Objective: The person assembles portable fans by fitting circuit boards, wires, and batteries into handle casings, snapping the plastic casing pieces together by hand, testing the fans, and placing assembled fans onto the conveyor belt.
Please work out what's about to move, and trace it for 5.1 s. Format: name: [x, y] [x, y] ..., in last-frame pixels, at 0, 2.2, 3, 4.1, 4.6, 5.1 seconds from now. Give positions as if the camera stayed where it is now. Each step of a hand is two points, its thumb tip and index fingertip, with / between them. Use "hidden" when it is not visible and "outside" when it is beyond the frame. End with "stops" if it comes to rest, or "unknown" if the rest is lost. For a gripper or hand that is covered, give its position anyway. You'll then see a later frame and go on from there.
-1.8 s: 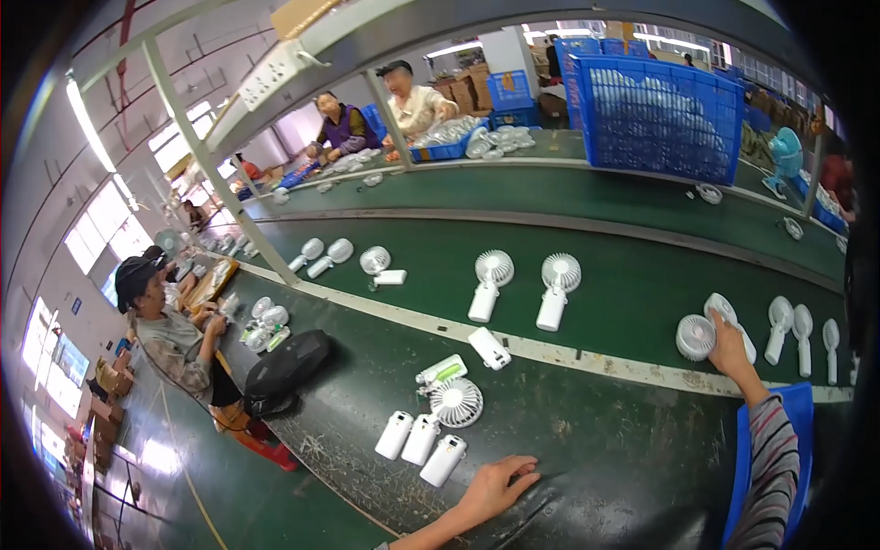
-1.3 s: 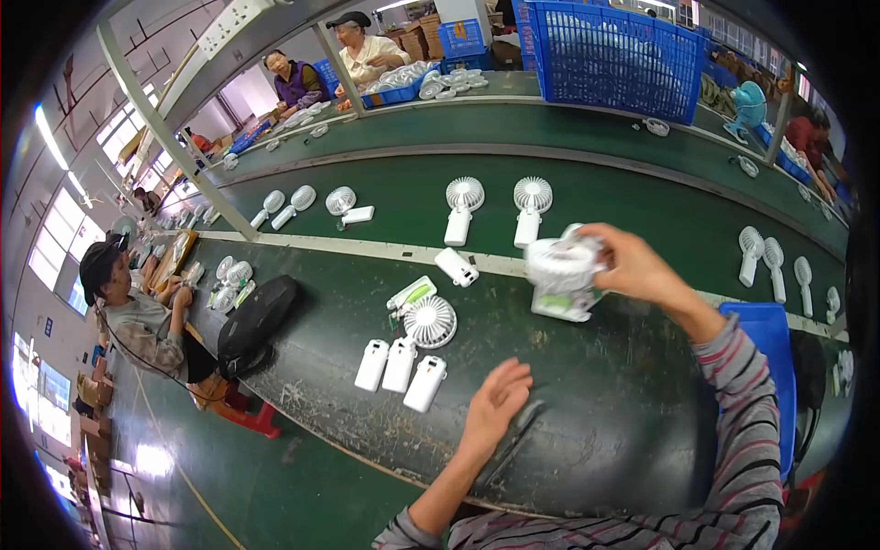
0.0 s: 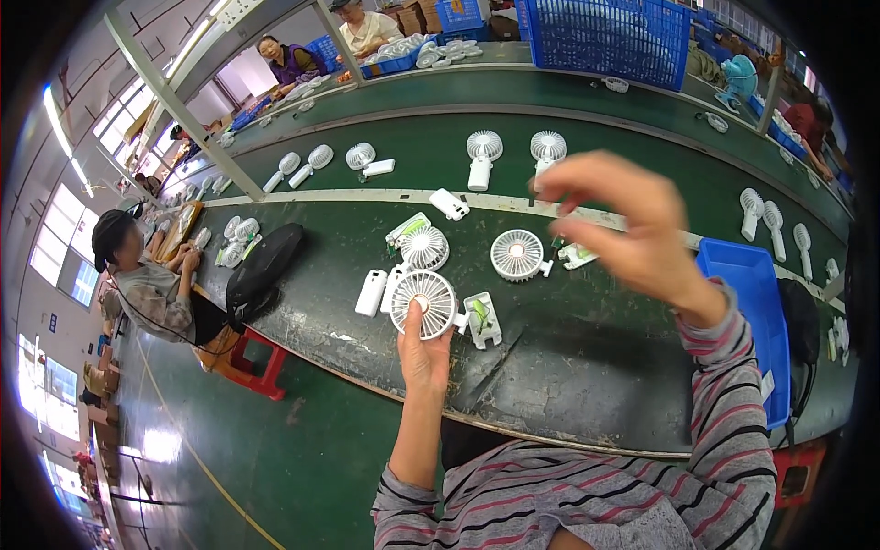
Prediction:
white handheld fan with green battery: [429, 305] [640, 287] [666, 227] [647, 227] [651, 243] [642, 248]
white handheld fan with open handle: [524, 254] [521, 245] [484, 246] stops
left hand: [413, 303]/[417, 291] [553, 276]/[548, 233] [555, 298]/[607, 316] [587, 305]/[592, 293] [580, 309]/[584, 300] [564, 294]/[571, 290]
right hand: [570, 236]/[558, 184] [627, 301]/[637, 251] [674, 230]/[662, 217] [643, 219]/[643, 208] [647, 232]/[650, 218] [643, 243]/[642, 234]

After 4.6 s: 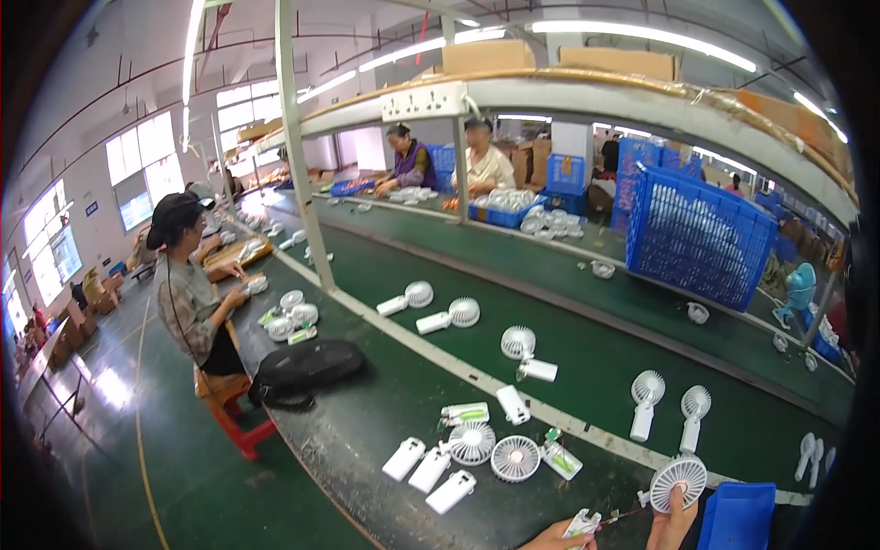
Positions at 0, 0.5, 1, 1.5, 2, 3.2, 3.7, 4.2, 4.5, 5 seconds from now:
white handheld fan with green battery: [675, 485] [665, 487] [647, 500] [654, 509] [589, 527] [616, 524] [594, 531] [580, 512] [592, 524] [587, 517]
left hand: [591, 534]/[597, 525] [584, 520]/[590, 516] [577, 518]/[589, 517] [574, 515]/[586, 519] [555, 523]/[562, 519] outside/[589, 545] [581, 546]/outside [562, 535]/[570, 536] [581, 545]/[582, 549] [569, 539]/[574, 541]
right hand: [678, 485]/[684, 469] [669, 489]/[670, 478] [658, 501]/[651, 493] [659, 513]/[655, 502] [610, 541]/[612, 517] [630, 518]/[632, 509] [605, 526]/[607, 518] [578, 547]/[582, 536] [595, 537]/[590, 533] [588, 547]/[595, 534]

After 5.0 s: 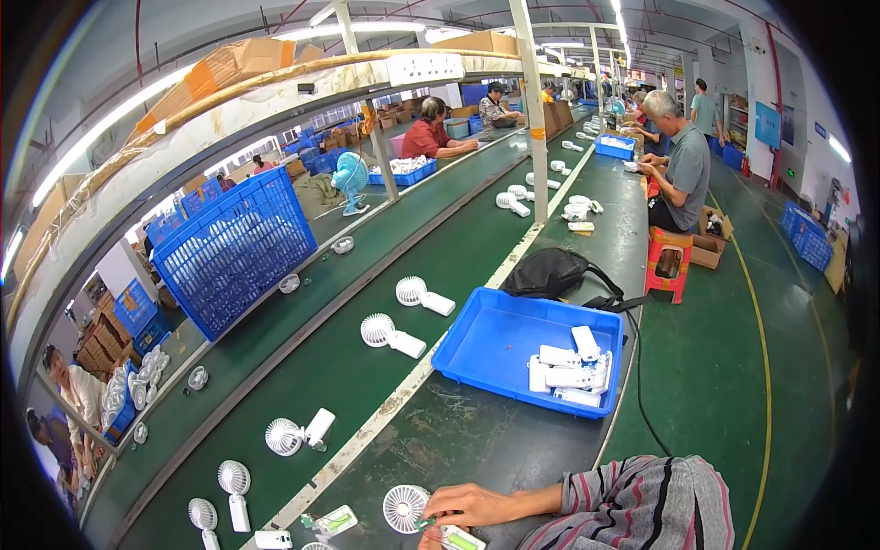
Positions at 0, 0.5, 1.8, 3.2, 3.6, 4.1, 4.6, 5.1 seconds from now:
white handheld fan with green battery: [410, 511] [414, 508] [420, 507] [430, 501] [427, 498] [429, 503] [427, 502] [438, 499]
left hand: [436, 523]/[441, 515] [433, 525]/[438, 515] [438, 518]/[445, 511] [449, 512]/[456, 506] [434, 516]/[449, 506] [438, 519]/[453, 510] [452, 516]/[452, 506] [462, 515]/[462, 504]
right hand: [441, 521]/[427, 513] [459, 526]/[451, 522] [456, 522]/[448, 518] [459, 510]/[458, 508] [456, 504]/[455, 503] [458, 508]/[453, 507] [461, 511]/[453, 511] [466, 510]/[468, 505]

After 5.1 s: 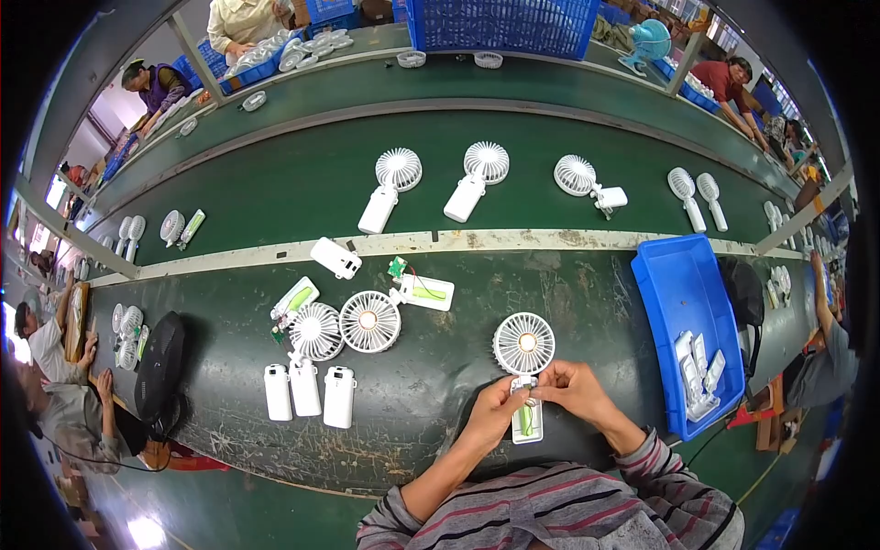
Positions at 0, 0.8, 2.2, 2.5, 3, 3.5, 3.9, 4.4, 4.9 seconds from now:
white handheld fan with green battery: [524, 356] [513, 347] [472, 338] [465, 337] [452, 335] [447, 337] [472, 347] [486, 345] [486, 345]
white plastic handle cover: hidden hidden hidden hidden hidden hidden hidden [719, 319] [567, 359]
left hand: [525, 391]/[534, 380] [511, 374]/[524, 366] [498, 371]/[498, 348] [493, 369]/[492, 346] [484, 367]/[484, 345] [482, 367]/[481, 344] [487, 371]/[493, 356] [511, 378]/[509, 361] [501, 363]/[511, 359]
right hand: [535, 391]/[541, 388] [528, 395]/[527, 384] [516, 368]/[522, 356] [510, 366]/[516, 353] [503, 369]/[506, 357] [499, 379]/[500, 358] [645, 349]/[652, 334] [706, 334]/[724, 307] [581, 384]/[591, 349]

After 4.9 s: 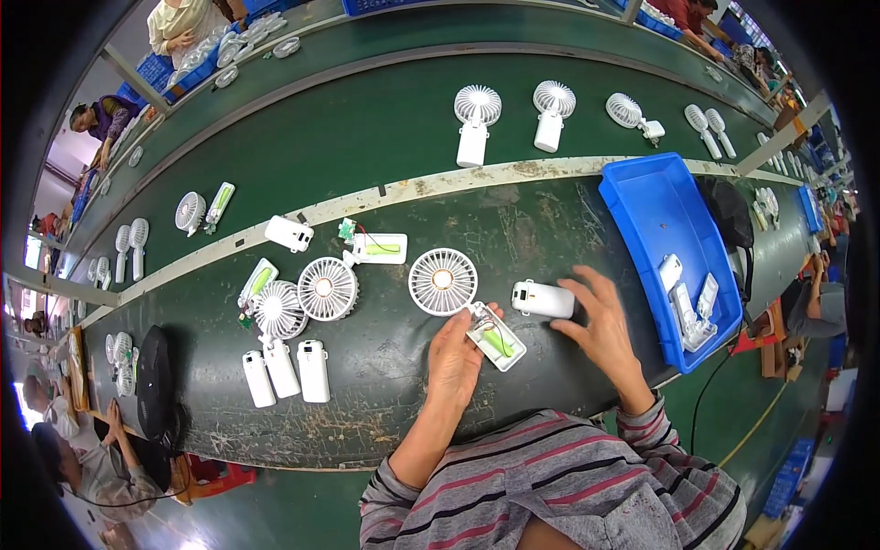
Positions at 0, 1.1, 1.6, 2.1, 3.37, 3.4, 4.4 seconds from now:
white handheld fan with green battery: [452, 294] [441, 296] [428, 305] [383, 516] [369, 391] [371, 390] [524, 79]
white plastic handle cover: [543, 298] [519, 307] [479, 340] [428, 540] [425, 426] [427, 425] [528, 97]
left hand: [470, 311]/[481, 305] [473, 301]/[492, 297] [509, 301]/[508, 295] [508, 326]/[501, 296] [478, 335]/[477, 311] [478, 335]/[477, 311] [443, 146]/[417, 119]
right hand: [563, 323]/[567, 284] [541, 334]/[544, 297] [527, 337]/[519, 304] [502, 366]/[497, 355] [479, 374]/[481, 370] [480, 374]/[481, 370] [466, 388]/[447, 390]

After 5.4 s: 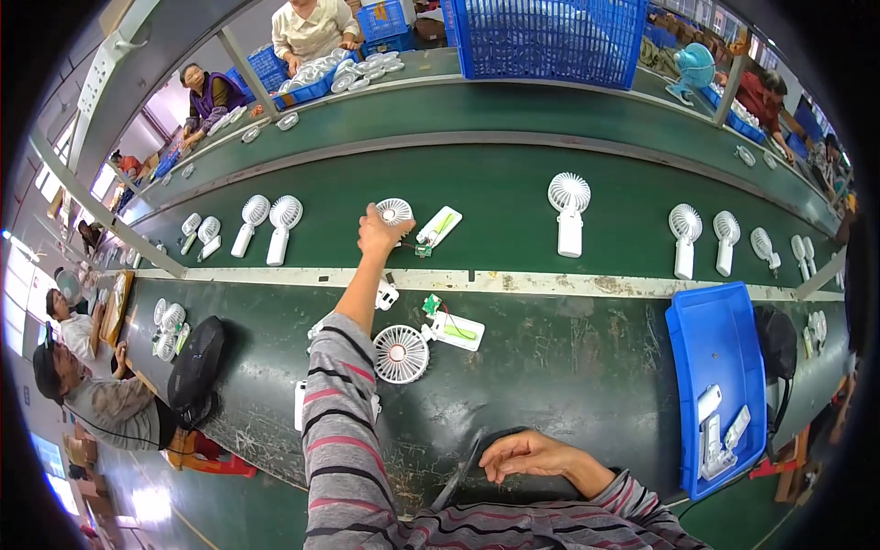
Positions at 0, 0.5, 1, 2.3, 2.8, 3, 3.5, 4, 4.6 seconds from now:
white handheld fan with loose circuit board: [399, 219] [299, 217] [596, 447] [649, 433] [601, 455] [510, 482] [537, 440] [543, 442] [578, 406]
left hand: [412, 225]/[372, 204] [466, 205]/[396, 157] [570, 453]/[574, 426] [561, 479]/[560, 475] [512, 400]/[521, 401] [516, 408]/[517, 402] [549, 430]/[550, 403] [559, 439]/[560, 422] [560, 444]/[565, 421]
right hand: [504, 467]/[485, 463] [516, 455]/[499, 441] [561, 454]/[597, 392] [608, 430]/[607, 383] [594, 421]/[601, 384] [566, 399]/[567, 364] [593, 379]/[589, 355] [600, 392]/[595, 369] [598, 390]/[592, 374]

